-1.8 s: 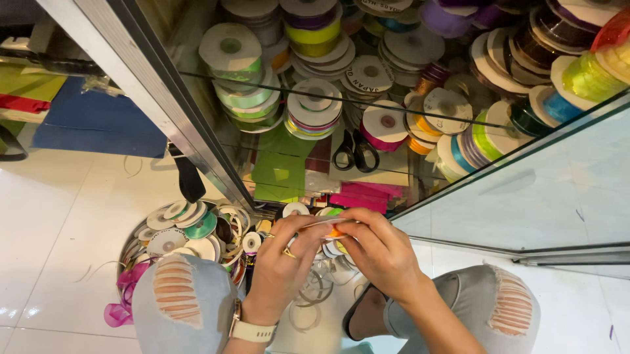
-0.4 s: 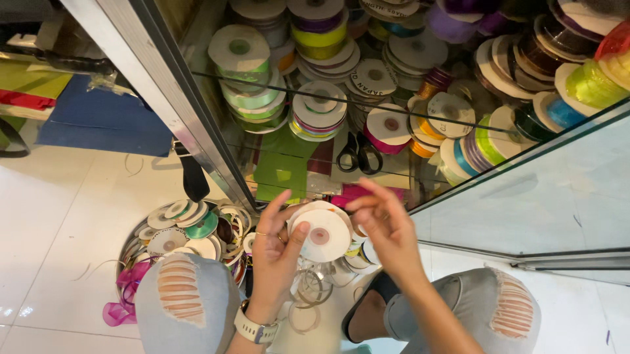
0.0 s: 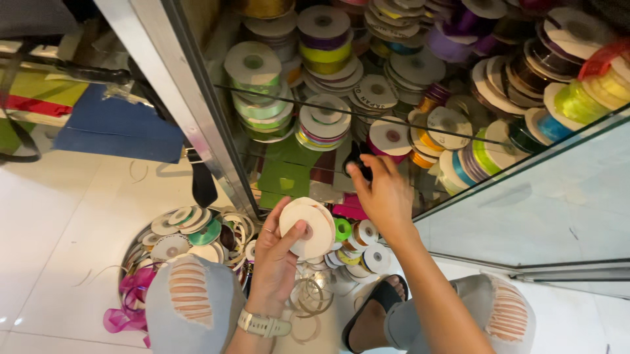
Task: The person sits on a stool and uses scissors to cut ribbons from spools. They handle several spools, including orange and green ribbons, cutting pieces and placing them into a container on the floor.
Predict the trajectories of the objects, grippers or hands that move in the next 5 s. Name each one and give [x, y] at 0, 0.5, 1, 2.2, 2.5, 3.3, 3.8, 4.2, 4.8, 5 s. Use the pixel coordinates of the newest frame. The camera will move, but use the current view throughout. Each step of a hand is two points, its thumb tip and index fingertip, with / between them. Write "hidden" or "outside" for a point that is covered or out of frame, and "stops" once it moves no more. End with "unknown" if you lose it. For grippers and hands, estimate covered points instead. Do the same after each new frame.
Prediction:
white spool of thin orange ribbon: [306, 228] [314, 229] [308, 230] [331, 247] [312, 235] [300, 230] stops
black-handled scissors: [355, 159] [367, 171] [395, 217] [388, 237] [370, 245] [340, 262] [339, 264] [338, 261] [349, 262] [349, 265]
left hand: [300, 223]/[288, 199] [302, 229]/[292, 212] [296, 229]/[288, 210] [332, 246]/[329, 231] [308, 231]/[295, 210] [286, 225]/[280, 219] [284, 227]/[275, 221] [281, 227]/[269, 219] [305, 233]/[285, 210] [305, 234]/[286, 213]
right hand: [353, 168]/[363, 160] [364, 183]/[386, 179] [385, 244]/[387, 241] [360, 255]/[370, 248] [346, 268]/[360, 262] [324, 289]/[331, 286] [319, 289]/[331, 287] [320, 288]/[337, 289] [333, 290]/[353, 291] [334, 298]/[349, 296]

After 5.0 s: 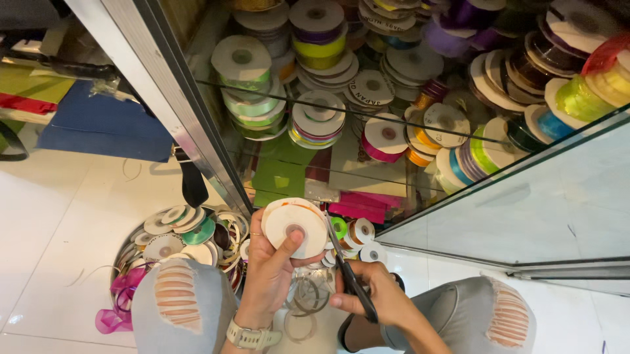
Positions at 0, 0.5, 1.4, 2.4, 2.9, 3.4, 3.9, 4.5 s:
white spool of thin orange ribbon: [294, 229] [302, 234] [303, 241] [310, 236] [308, 245] [312, 251] [313, 249] [317, 242]
black-handled scissors: [344, 265] [347, 263] [355, 269] [356, 257] [361, 261] [362, 262] [363, 262] [368, 256]
left hand: [298, 234]/[280, 212] [306, 238]/[288, 220] [306, 247]/[289, 230] [313, 241]/[304, 221] [310, 248]/[307, 232] [316, 254]/[319, 230] [316, 257]/[314, 223] [311, 246]/[311, 214]
right hand: [329, 300]/[344, 297] [327, 289]/[340, 289] [334, 298]/[350, 290] [352, 300]/[342, 269] [351, 309]/[368, 284] [354, 311]/[372, 283] [352, 303]/[364, 282] [357, 298]/[373, 282]

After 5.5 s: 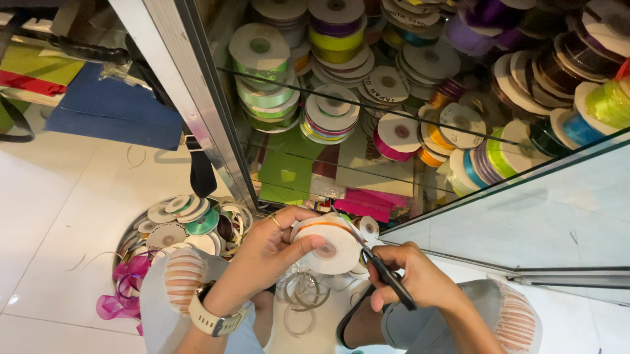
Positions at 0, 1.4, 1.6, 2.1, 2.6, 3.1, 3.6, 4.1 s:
white spool of thin orange ribbon: [328, 245] [337, 242] [332, 241] [330, 242] [334, 253] [329, 261] [335, 238] [338, 250]
black-handled scissors: [375, 260] [382, 260] [384, 257] [388, 257] [382, 261] [390, 262] [387, 257] [384, 260]
left hand: [321, 239]/[323, 227] [327, 248]/[337, 224] [325, 247]/[332, 234] [325, 245]/[332, 229] [331, 256]/[337, 247] [330, 263]/[340, 246] [334, 241]/[341, 227] [340, 253]/[344, 244]
right hand: [366, 306]/[379, 283] [373, 307]/[388, 282] [374, 298]/[391, 278] [376, 296]/[392, 281] [372, 306]/[388, 280] [387, 303]/[402, 285] [376, 297]/[386, 275] [382, 303]/[381, 275]

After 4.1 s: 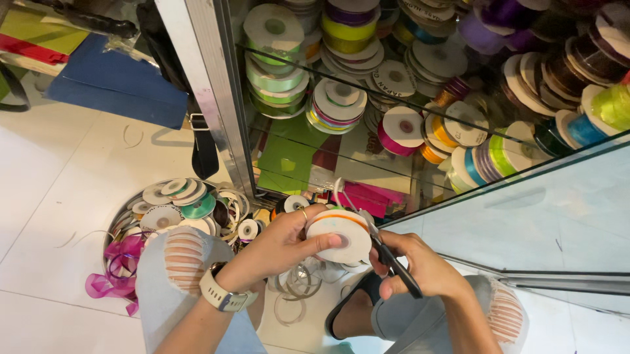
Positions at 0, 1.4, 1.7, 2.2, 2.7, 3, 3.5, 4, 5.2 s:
white spool of thin orange ribbon: [340, 237] [334, 227] [334, 222] [332, 224] [328, 226] [330, 231] [336, 240] [335, 244] [325, 221]
left hand: [342, 240]/[346, 233] [330, 227]/[326, 217] [332, 224]/[327, 213] [330, 224]/[320, 217] [330, 229]/[325, 218] [332, 233]/[329, 221] [340, 241]/[340, 230] [340, 246]/[340, 236] [334, 224]/[339, 202]
right hand: [381, 291]/[378, 266] [389, 299]/[373, 267] [369, 291]/[371, 269] [366, 283]/[380, 273] [375, 283]/[385, 274] [379, 293]/[383, 271] [377, 294]/[375, 271] [378, 294]/[382, 275] [358, 274]/[371, 266]

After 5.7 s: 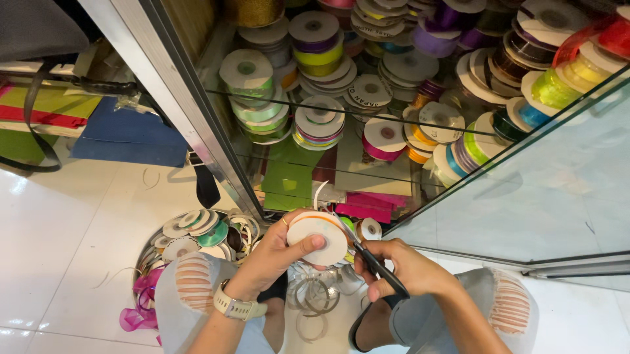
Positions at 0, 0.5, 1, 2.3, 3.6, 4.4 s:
white spool of thin orange ribbon: [318, 238] [321, 242] [320, 247] [324, 262] [323, 253] [327, 264]
black-handled scissors: [367, 256] [369, 254] [373, 253] [376, 261] [368, 258] [381, 264]
left hand: [322, 240]/[326, 220] [329, 244]/[335, 225] [328, 247]/[338, 236] [333, 263]/[341, 254] [330, 253]/[341, 241] [334, 264]/[346, 254]
right hand: [363, 298]/[361, 274] [360, 291]/[367, 272] [368, 295]/[381, 277] [376, 303]/[391, 283] [366, 300]/[369, 276] [379, 304]/[391, 284]

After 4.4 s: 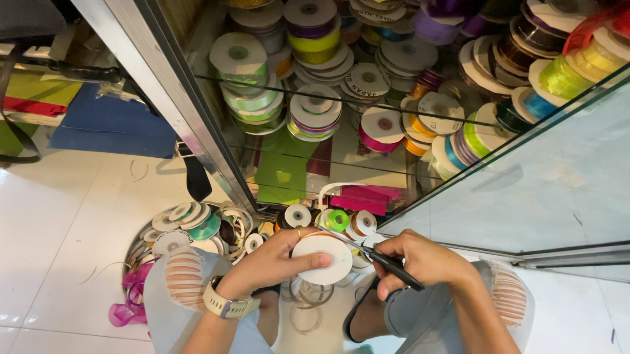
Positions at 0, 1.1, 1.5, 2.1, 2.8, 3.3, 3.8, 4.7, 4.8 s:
white spool of thin orange ribbon: [323, 259] [327, 276] [325, 270] [322, 272] [322, 276] [320, 283] [324, 261] [337, 221] [346, 209]
black-handled scissors: [377, 258] [373, 267] [374, 265] [373, 266] [377, 265] [380, 266] [388, 249] [377, 206] [389, 199]
left hand: [331, 259]/[342, 248] [333, 279]/[345, 266] [332, 273]/[343, 263] [331, 273]/[338, 266] [331, 279]/[324, 283] [330, 287]/[318, 290] [335, 265]/[340, 250] [312, 227]/[335, 206] [309, 222]/[325, 193]
right hand: [375, 298]/[387, 278] [378, 314]/[377, 284] [382, 311]/[379, 283] [376, 310]/[378, 282] [379, 308]/[389, 285] [384, 308]/[393, 288] [375, 282]/[384, 265] [354, 227]/[352, 231] [364, 220]/[363, 225]

